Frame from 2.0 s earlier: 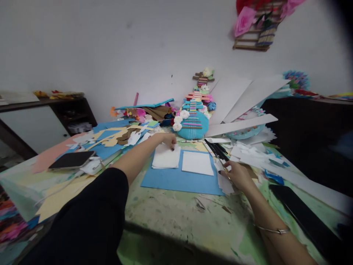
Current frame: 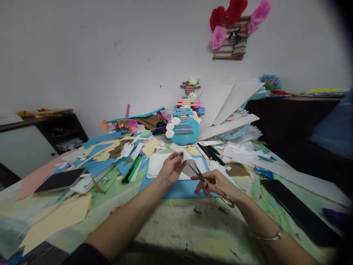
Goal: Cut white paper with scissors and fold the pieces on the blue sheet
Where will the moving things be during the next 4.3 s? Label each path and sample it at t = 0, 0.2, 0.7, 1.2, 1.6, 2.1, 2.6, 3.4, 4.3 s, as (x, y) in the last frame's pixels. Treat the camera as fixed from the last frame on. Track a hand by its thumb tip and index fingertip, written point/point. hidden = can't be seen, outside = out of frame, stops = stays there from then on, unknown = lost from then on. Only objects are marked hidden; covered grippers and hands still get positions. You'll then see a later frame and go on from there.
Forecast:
white paper square: (186, 161) (187, 161) (185, 161) (184, 163) (184, 164) (184, 165) (182, 160) (176, 173) (175, 180)
left hand: (183, 155)/(178, 154) (184, 156)/(178, 157) (185, 158)/(181, 154) (192, 165)/(188, 159) (193, 167)/(190, 161) (193, 167)/(189, 161) (194, 170)/(190, 161) (177, 166)/(178, 163) (184, 170)/(183, 161)
right hand: (202, 184)/(190, 181) (200, 182)/(190, 178) (201, 176)/(193, 178) (203, 180)/(193, 178) (204, 178)/(193, 177) (202, 179)/(193, 177) (205, 185)/(193, 178) (208, 192)/(192, 184) (205, 192)/(194, 191)

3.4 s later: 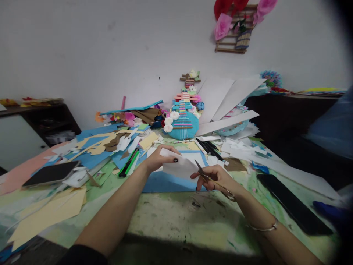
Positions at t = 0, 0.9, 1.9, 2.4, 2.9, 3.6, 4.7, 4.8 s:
white paper square: (179, 166) (180, 175) (180, 180) (179, 181) (179, 179) (180, 168) (181, 172) (182, 172)
left hand: (177, 160)/(178, 157) (185, 164)/(183, 155) (190, 166)/(188, 159) (190, 168)/(188, 161) (188, 168)/(188, 158) (180, 157)/(179, 148) (187, 166)/(186, 157) (187, 166)/(187, 157)
right hand: (209, 186)/(192, 179) (206, 186)/(194, 185) (211, 183)/(191, 185) (210, 181)/(191, 186) (206, 183)/(196, 188) (205, 175)/(196, 187) (201, 180)/(193, 187) (201, 179)/(194, 188)

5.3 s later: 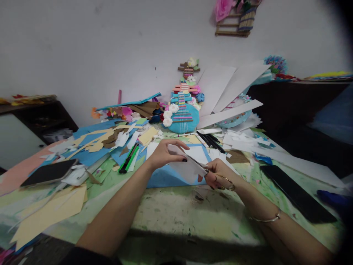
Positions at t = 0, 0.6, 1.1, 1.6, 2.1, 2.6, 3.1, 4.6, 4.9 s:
white paper square: (185, 168) (184, 168) (184, 170) (184, 170) (185, 169) (185, 169) (182, 174) (182, 179) (183, 178)
white paper strip: hidden hidden hidden hidden hidden (205, 179) (210, 181) (209, 190) (210, 187)
left hand: (187, 159)/(187, 150) (185, 156)/(185, 152) (188, 162)/(188, 157) (188, 161)/(188, 157) (187, 159)/(185, 156) (188, 159)/(187, 158) (191, 164)/(192, 163) (195, 170)/(194, 169) (194, 168)/(194, 167)
right hand: (204, 176)/(199, 182) (206, 172)/(198, 180) (207, 173)/(196, 181) (209, 172)/(200, 183) (203, 178)/(204, 183) (205, 174)/(197, 182) (211, 172)/(198, 181) (202, 177)/(205, 184) (199, 177)/(207, 179)

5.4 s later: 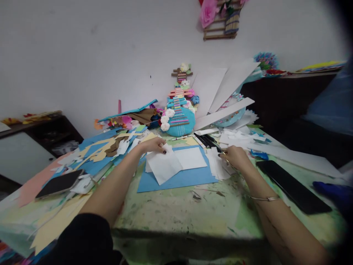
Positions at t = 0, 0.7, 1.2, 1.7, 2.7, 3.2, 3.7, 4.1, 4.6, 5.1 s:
gold-handled scissors: (223, 155) (221, 153) (219, 154) (218, 154) (211, 154) (191, 156) (195, 160) (196, 160) (196, 161) (195, 164)
white paper square: (164, 164) (155, 158) stops
white paper square: (191, 158) (191, 158) (191, 158) (191, 158) (177, 144) (171, 146) (175, 151) (176, 154) (175, 154) (168, 157)
left hand: (166, 153)/(165, 151) (171, 144)/(170, 139) (193, 168)/(188, 164) (195, 161)/(191, 158) (175, 140)/(172, 137) (169, 142)/(165, 141) (174, 144)/(169, 144) (178, 147)/(174, 146) (179, 148)/(172, 140) (168, 151)/(165, 152)
right hand: (224, 155)/(226, 159) (217, 152)/(221, 156) (216, 153)/(219, 157) (215, 151)/(217, 156) (207, 156)/(209, 155) (185, 156)/(188, 166) (189, 158)/(187, 165) (190, 159)/(186, 165) (191, 158)/(187, 165) (191, 164)/(184, 170)

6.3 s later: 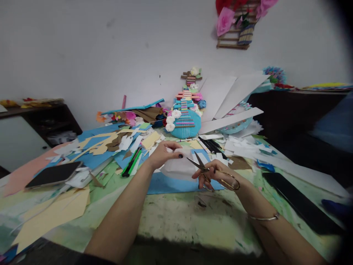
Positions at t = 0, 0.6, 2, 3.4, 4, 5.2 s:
white paper square: (180, 163) (179, 177) (179, 165) (184, 170) stops
left hand: (183, 156)/(182, 152) (186, 167)/(191, 161) (176, 157)/(178, 150) (181, 160)/(178, 158) (180, 160)/(178, 157) (186, 165)/(184, 161)
right hand: (207, 173)/(197, 180) (208, 176)/(203, 187) (203, 171)/(199, 182) (205, 173)/(197, 184) (205, 172)/(194, 183) (201, 176)/(192, 185)

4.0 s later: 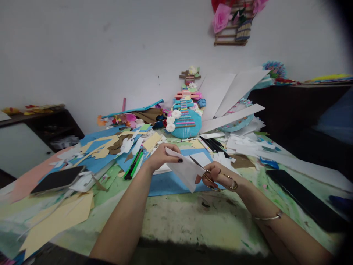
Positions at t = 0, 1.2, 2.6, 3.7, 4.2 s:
left hand: (182, 160)/(179, 158) (187, 166)/(185, 161) (183, 161)/(181, 158) (186, 165)/(185, 162) (185, 162)/(184, 161)

